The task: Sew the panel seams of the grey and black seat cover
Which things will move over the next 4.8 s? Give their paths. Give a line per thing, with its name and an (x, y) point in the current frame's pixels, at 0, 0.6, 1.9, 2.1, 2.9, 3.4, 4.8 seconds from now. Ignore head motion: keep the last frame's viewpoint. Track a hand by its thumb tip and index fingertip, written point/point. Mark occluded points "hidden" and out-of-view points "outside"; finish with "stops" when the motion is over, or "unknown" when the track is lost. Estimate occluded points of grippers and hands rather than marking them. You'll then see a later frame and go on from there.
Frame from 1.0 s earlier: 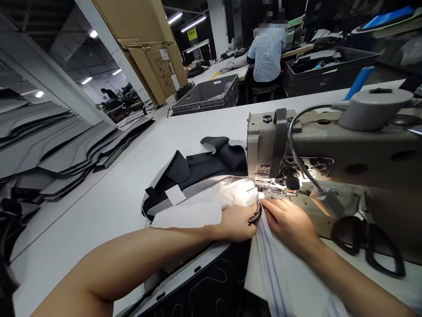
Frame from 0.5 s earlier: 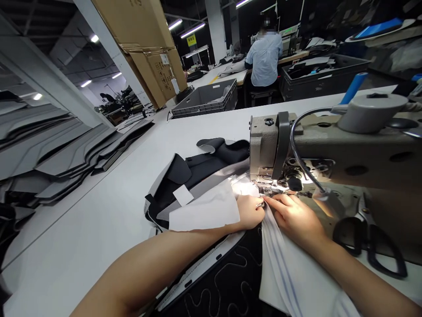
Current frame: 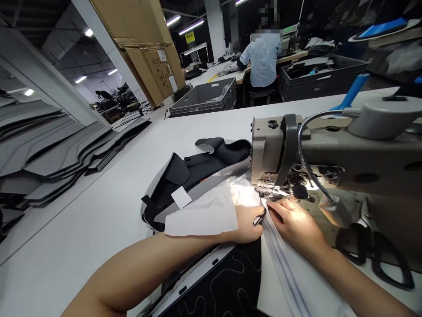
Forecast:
black and grey seat cover with orange stripe and white lining: (204, 211) (205, 202) (206, 217) (206, 216) (212, 214) (213, 212) (213, 195)
white fabric strip with blue lines: (290, 269) (284, 255) (282, 288) (283, 281) (285, 278) (286, 281) (280, 259)
left hand: (260, 227)/(263, 221) (258, 210)/(255, 210) (258, 234)/(267, 219) (259, 235)/(267, 226) (261, 235)/(268, 221) (262, 218)/(268, 219) (257, 203)/(260, 203)
right hand: (271, 209)/(266, 205) (276, 218)/(268, 216) (280, 252)/(266, 263) (285, 230)/(278, 238) (264, 209)/(265, 213) (269, 209)/(265, 207) (269, 213)/(259, 203)

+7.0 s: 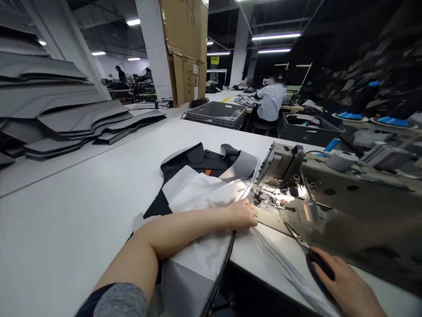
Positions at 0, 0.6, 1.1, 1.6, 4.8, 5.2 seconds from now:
black and grey seat cover with orange stripe and white lining: (198, 207) (195, 208) (194, 208) (193, 203) (152, 217) (169, 211)
white fabric strip with blue lines: (284, 264) (273, 237) (275, 237) (272, 291) hidden hidden
large black-handled scissors: (311, 255) (273, 239) (264, 234) (301, 239) hidden hidden
left hand: (248, 227)/(248, 226) (250, 207)/(246, 205) (250, 208)/(247, 205) (240, 192)/(244, 186) (197, 198)/(200, 193) (225, 220)/(223, 200)
right hand: (314, 261)/(311, 248) (264, 239)/(260, 222) (259, 232)/(248, 217) (302, 242)/(300, 230) unknown

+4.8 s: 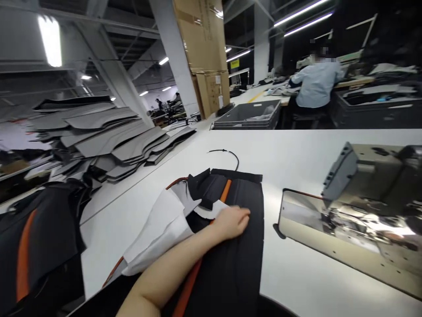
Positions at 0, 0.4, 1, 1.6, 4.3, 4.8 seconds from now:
black and grey seat cover with orange stripe and white lining: (201, 242) (218, 236) (221, 233) (225, 228) hidden (208, 230)
grey fabric panel: hidden hidden hidden hidden outside (276, 264)
left hand: (247, 221)/(248, 214) (294, 258)/(283, 225) (305, 262)/(288, 226) (305, 264)/(288, 226) unknown

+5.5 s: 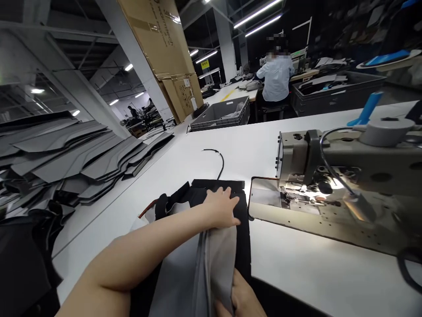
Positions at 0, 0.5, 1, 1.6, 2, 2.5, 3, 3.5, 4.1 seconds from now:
black and grey seat cover with orange stripe and white lining: (181, 229) (180, 229) (206, 221) (219, 218) (221, 218) (221, 217) (224, 217) (221, 217) (227, 211)
grey fabric panel: (204, 264) (217, 254) (243, 246) (249, 255) (256, 261) (258, 261) (262, 258) (259, 262) (267, 258)
left hand: (238, 222)/(236, 198) (236, 205)/(237, 189) (251, 199)/(256, 188) (275, 218)/(276, 201) (285, 219)/(285, 209) (287, 219)/(284, 203) (290, 214)/(290, 201) (288, 216)/(285, 211) (288, 212)/(288, 204)
right hand: (218, 301)/(208, 285) (240, 267)/(227, 265) (286, 281)/(262, 270) (289, 273)/(273, 265) (284, 279)/(263, 265) (292, 281)/(270, 279) (292, 275)/(272, 270) (279, 305)/(265, 285) (304, 290)/(276, 276)

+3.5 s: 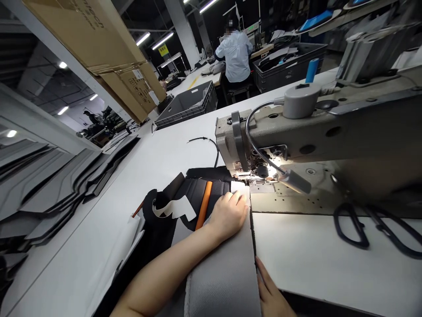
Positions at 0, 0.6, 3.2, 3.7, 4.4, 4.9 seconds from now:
black and grey seat cover with orange stripe and white lining: (177, 229) (184, 217) hidden (134, 276) (181, 212) (181, 212)
grey fabric panel: (221, 264) (227, 257) hidden (224, 256) (226, 237) (212, 227)
right hand: (240, 303)/(229, 285) (260, 280)/(236, 274) unknown

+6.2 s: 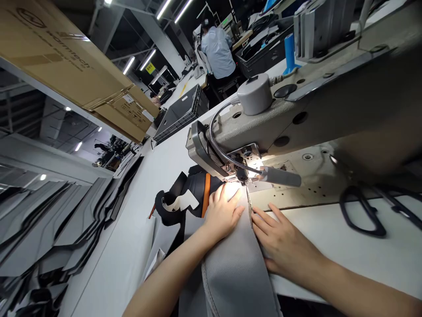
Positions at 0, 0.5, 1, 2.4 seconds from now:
left hand: (242, 207)/(241, 189) (243, 208)/(242, 189) (242, 207)/(244, 190) (242, 227)/(243, 206)
right hand: (250, 256)/(246, 225) (248, 264)/(245, 229) (253, 259)/(248, 233) (251, 293)/(252, 315)

